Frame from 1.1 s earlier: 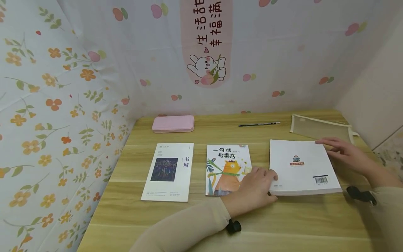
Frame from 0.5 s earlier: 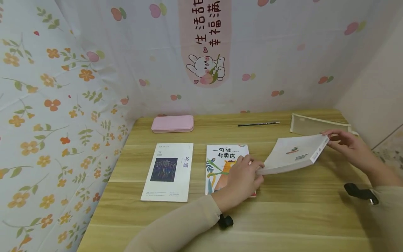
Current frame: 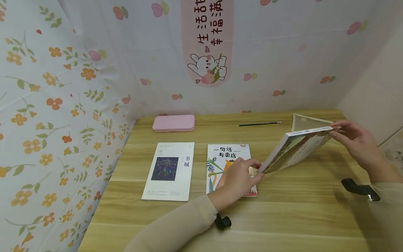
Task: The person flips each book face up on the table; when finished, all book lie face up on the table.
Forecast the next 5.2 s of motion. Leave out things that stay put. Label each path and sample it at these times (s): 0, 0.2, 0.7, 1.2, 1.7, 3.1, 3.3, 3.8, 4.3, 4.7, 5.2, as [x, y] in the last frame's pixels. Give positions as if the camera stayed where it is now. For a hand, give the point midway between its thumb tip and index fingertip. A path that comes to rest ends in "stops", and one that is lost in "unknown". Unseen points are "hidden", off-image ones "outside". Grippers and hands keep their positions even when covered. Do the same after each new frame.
book with a red floral landscape cover and white back: [295, 148] [298, 150] [297, 155] [299, 165] [299, 175] [300, 175] [299, 175] [299, 175] [300, 176] [299, 175] [298, 173]
left hand: [266, 172] [267, 172] [265, 170] [275, 180] [276, 192] [263, 161] [265, 157] [267, 158] [266, 160] [265, 163] [263, 168]
right hand: [334, 131] [333, 132] [329, 137] [324, 146] [316, 156] [326, 171] [330, 176] [332, 185] [331, 186] [332, 183] [334, 174]

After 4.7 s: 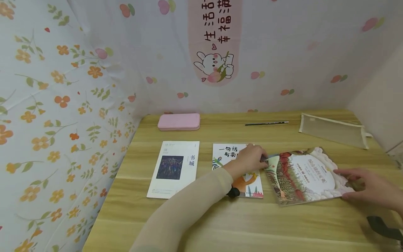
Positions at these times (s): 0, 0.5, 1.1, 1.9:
left hand: [271, 163] [270, 169] [275, 184] [279, 194]
right hand: [342, 185] [344, 176] [335, 163] [324, 154]

